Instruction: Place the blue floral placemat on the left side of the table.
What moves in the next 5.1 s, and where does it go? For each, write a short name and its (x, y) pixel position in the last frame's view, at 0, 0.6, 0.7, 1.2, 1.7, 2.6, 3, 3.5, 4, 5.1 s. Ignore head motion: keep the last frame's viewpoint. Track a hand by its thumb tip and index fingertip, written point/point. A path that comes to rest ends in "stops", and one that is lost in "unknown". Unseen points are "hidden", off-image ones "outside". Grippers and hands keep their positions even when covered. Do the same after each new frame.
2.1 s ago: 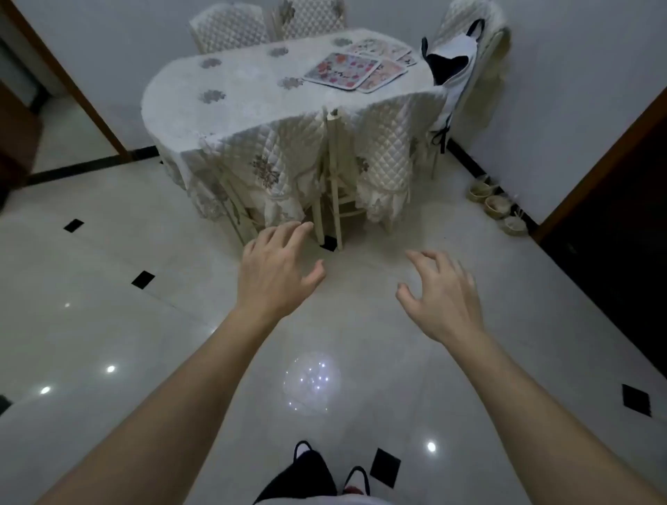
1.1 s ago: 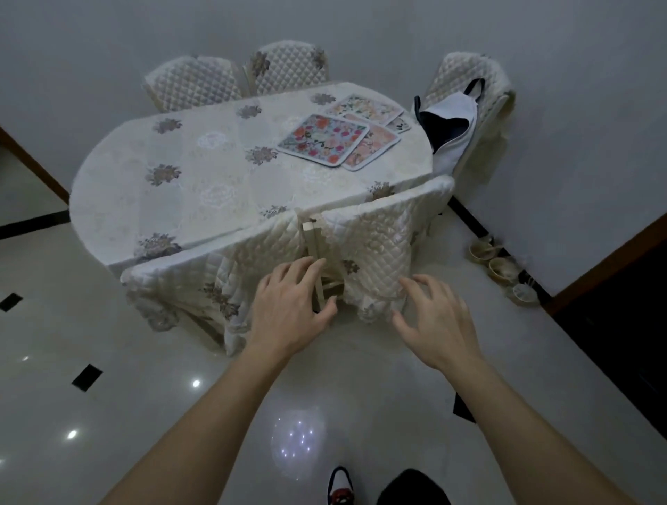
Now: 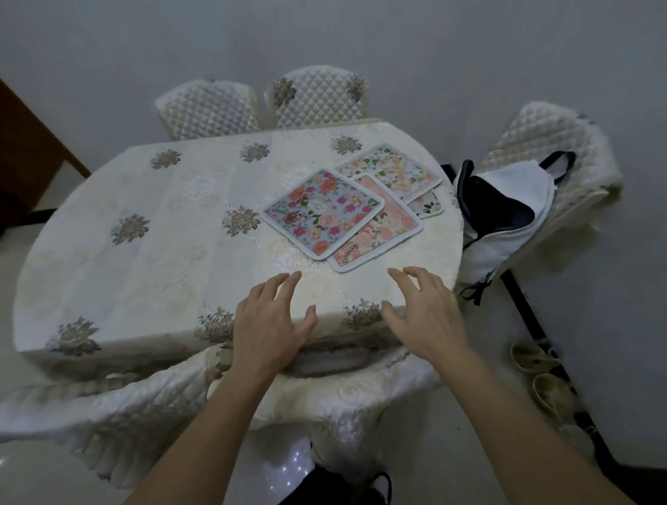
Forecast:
blue floral placemat: (322, 211) (322, 211) (322, 211) (320, 211) (322, 218) (296, 234) (239, 272) (104, 339) (44, 355) (162, 269)
left hand: (311, 310)/(296, 278) (278, 232)/(263, 220) (277, 229)/(263, 221) (283, 218)/(270, 231) (287, 221)/(285, 227) (241, 234)/(243, 244) (166, 288)/(173, 298) outside/(0, 377) outside (111, 261)/(115, 267)
right hand: (387, 304)/(395, 275) (351, 230)/(357, 211) (354, 224)/(359, 206) (351, 186)/(358, 175) (343, 186)/(350, 186) (330, 204)/(334, 205) (274, 232)/(277, 232) (150, 292)/(165, 290) (93, 307)/(108, 305) (199, 258)/(205, 263)

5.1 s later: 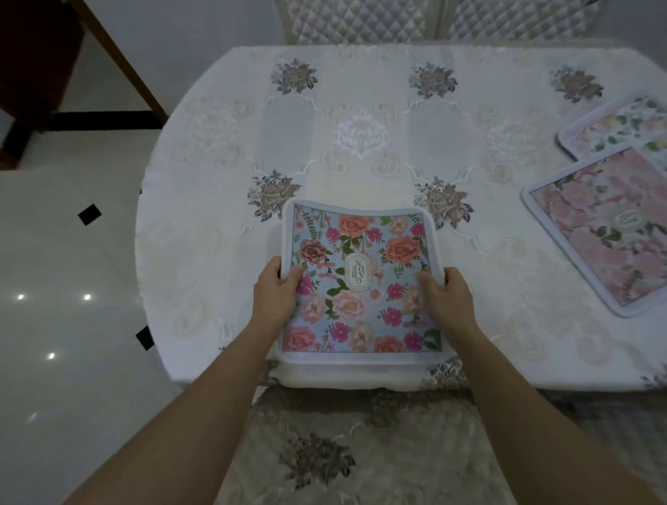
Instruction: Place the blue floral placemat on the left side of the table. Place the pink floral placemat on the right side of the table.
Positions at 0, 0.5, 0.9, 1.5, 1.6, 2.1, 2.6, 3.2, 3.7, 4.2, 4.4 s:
left hand: (298, 266)/(297, 273) (298, 275)/(293, 282) (295, 285)/(277, 275) (337, 281)/(321, 247) (333, 282)/(313, 247) (326, 281)/(305, 243) (379, 290)/(367, 245) outside outside outside outside
right hand: (423, 272)/(428, 280) (420, 279)/(429, 288) (424, 288)/(444, 290) (360, 286)/(381, 251) (372, 285)/(393, 250) (391, 281)/(416, 246) (444, 302)/(471, 266) outside outside outside outside

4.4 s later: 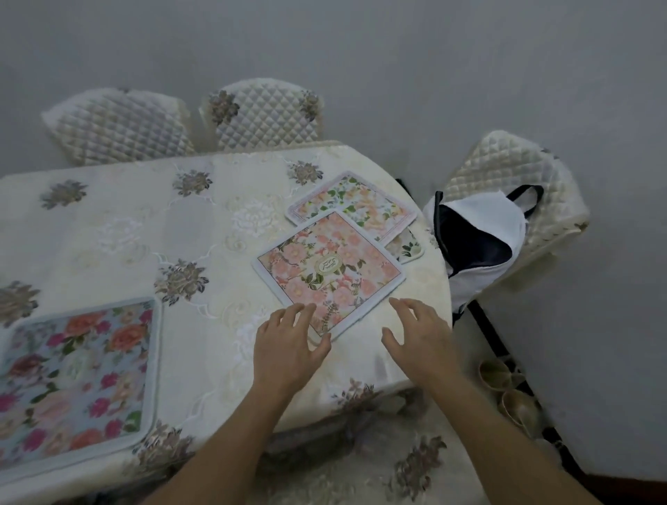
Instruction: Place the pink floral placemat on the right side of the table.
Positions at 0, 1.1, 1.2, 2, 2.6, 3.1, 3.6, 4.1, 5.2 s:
pink floral placemat: (328, 269) (331, 271) (332, 271) (305, 305) outside outside outside outside outside
left hand: (326, 336)/(311, 313) (292, 273)/(266, 290) (289, 274)/(276, 290) (256, 322)/(252, 336) outside unknown
right hand: (388, 334)/(394, 306) (362, 244)/(369, 233) (357, 242)/(366, 236) (331, 262)/(328, 262) (206, 426)/(209, 421) outside outside outside outside

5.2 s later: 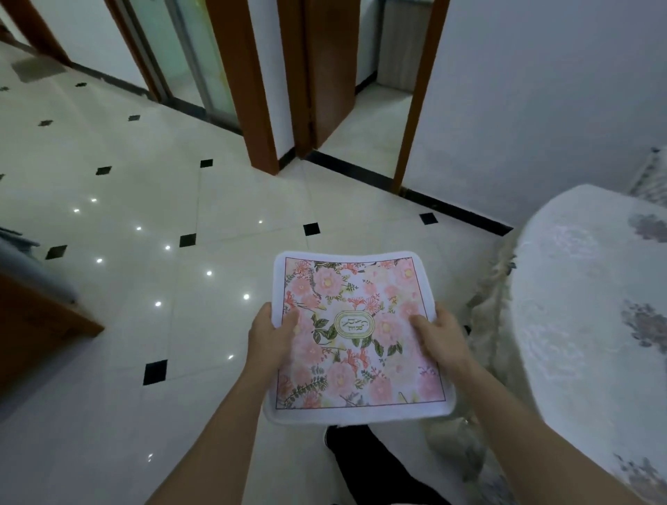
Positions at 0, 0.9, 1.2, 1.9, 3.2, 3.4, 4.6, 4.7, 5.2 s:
pink floral placemat: (356, 332) (432, 201) (470, 171) (590, 200) outside stops
left hand: (293, 311)/(290, 318) (404, 165)/(399, 169) (450, 135)/(452, 135) (594, 159)/(596, 161) outside outside outside outside outside
right hand: (414, 317)/(415, 315) (476, 200)/(476, 198) (511, 171)/(514, 173) (628, 220)/(625, 225) outside outside outside outside outside

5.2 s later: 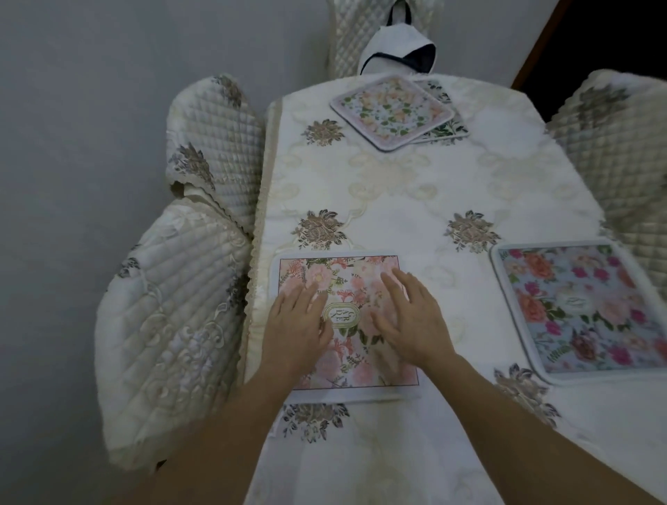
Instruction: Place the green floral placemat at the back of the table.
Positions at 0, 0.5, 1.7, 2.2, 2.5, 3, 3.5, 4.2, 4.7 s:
left hand: (326, 324)/(321, 300) (407, 393)/(391, 350) outside outside outside outside outside outside outside
right hand: (374, 311)/(385, 277) (450, 382)/(457, 339) outside outside outside outside outside outside outside

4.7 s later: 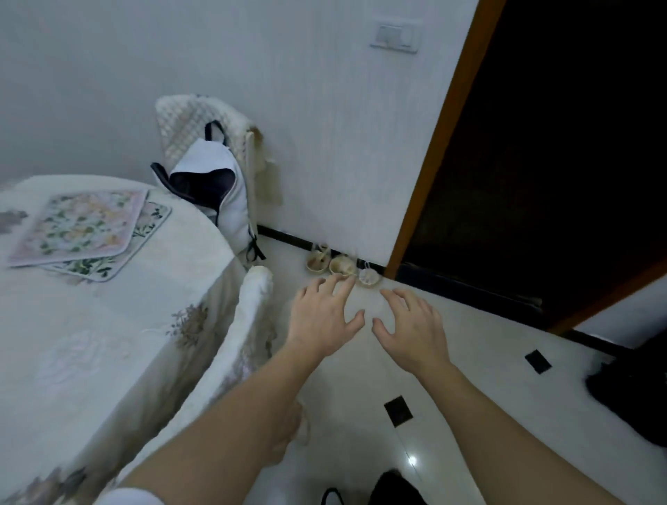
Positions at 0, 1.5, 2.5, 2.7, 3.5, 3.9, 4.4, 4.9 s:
green and peach floral placemat with lettered border: (81, 225) (81, 225) (89, 223) (88, 220) (83, 213) (44, 218) outside outside
left hand: (362, 311)/(349, 279) (103, 235)/(82, 244) (71, 240)/(61, 255) (59, 238)/(51, 245) (34, 229)/(34, 238) outside outside outside
right hand: (376, 320)/(385, 293) (151, 204)/(144, 195) (98, 197)/(100, 190) (91, 190)/(97, 188) (96, 177)/(101, 180) (58, 186)/(65, 189) outside/(7, 202) outside/(3, 210)

